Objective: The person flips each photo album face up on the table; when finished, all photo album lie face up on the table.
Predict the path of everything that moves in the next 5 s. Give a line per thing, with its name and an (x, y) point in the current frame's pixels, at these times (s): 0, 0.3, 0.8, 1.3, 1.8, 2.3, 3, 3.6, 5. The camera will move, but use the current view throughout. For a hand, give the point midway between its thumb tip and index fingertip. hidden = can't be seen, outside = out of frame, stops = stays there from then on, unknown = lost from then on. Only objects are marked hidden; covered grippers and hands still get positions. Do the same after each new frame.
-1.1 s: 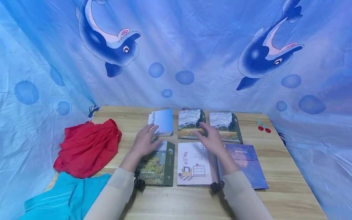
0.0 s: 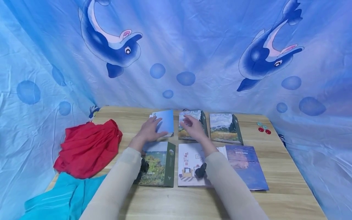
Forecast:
light blue Polaroid photo album: (163, 123) (163, 123) (162, 122) (163, 122) (162, 121) (164, 118) (171, 118) (171, 117) (161, 121)
left hand: (161, 125) (159, 128) (157, 128) (156, 128) (156, 127) (158, 124) (165, 125) (164, 122) (152, 124)
right hand: (178, 119) (174, 123) (167, 129) (167, 129) (166, 128) (166, 123) (169, 122) (169, 123) (164, 131)

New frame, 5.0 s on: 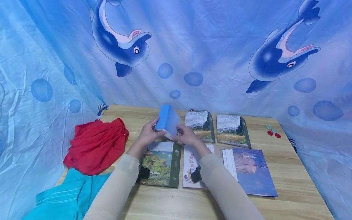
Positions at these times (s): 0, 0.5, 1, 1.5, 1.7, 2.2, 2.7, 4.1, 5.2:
left hand: (159, 124) (155, 128) (156, 123) (174, 129) (177, 130) (185, 131) (189, 132) (200, 134) (197, 133)
right hand: (170, 131) (170, 133) (177, 127) (191, 125) (196, 126) (204, 128) (208, 132) (208, 134) (208, 131)

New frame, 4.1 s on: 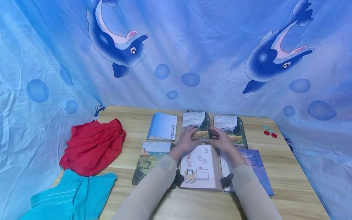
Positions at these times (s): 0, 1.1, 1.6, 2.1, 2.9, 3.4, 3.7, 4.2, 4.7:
wheat field painting photo album: (196, 125) (196, 124) (198, 123) (202, 120) (204, 119) (199, 120) (196, 120) (197, 122) (197, 124)
left hand: (197, 134) (195, 133) (196, 132) (197, 131) (196, 128) (194, 126) (191, 126) (189, 127) (186, 129)
right hand: (205, 134) (205, 131) (206, 129) (206, 125) (203, 124) (198, 128) (197, 132) (200, 133) (202, 134)

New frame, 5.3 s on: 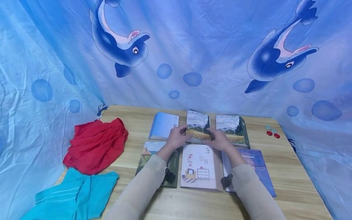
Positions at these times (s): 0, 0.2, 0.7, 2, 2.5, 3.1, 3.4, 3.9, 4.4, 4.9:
wheat field painting photo album: (232, 131) (232, 131) (232, 131) (232, 129) (232, 130) (232, 127) (232, 127) (232, 125) (234, 124) (237, 123)
left hand: (188, 130) (188, 130) (188, 125) (220, 136) (224, 139) (224, 139) (225, 139) (227, 139) (229, 138) (233, 136)
right hand: (203, 135) (203, 134) (211, 132) (239, 138) (241, 139) (241, 136) (242, 134) (243, 132) (245, 128) (246, 125)

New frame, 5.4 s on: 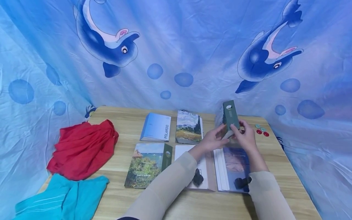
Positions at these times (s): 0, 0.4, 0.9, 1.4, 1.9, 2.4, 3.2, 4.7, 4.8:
wheat field painting photo album: (230, 120) (227, 119) (220, 120) (216, 121) (217, 121) (221, 125) (223, 129) stops
left hand: (226, 132) (224, 129) (217, 125) (212, 124) (211, 126) (212, 130) (212, 135) (181, 135) (178, 137)
right hand: (232, 123) (230, 123) (221, 126) (218, 133) (219, 135) (225, 136) (231, 139) (214, 133) (212, 134)

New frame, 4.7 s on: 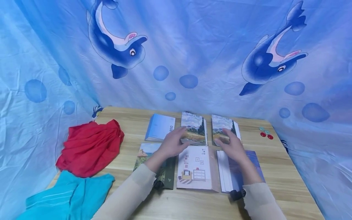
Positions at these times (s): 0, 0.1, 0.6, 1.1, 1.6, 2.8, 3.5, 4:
green coastal garden painting photo album: (155, 166) (155, 166) (155, 166) (155, 166) (155, 166) (154, 163) (163, 161) (168, 157)
left hand: (185, 136) (182, 137) (169, 146) (160, 159) (160, 171) (158, 173) (163, 172) (166, 167)
right hand: (217, 134) (216, 135) (204, 142) (193, 150) (178, 160) (168, 165) (175, 156) (177, 150)

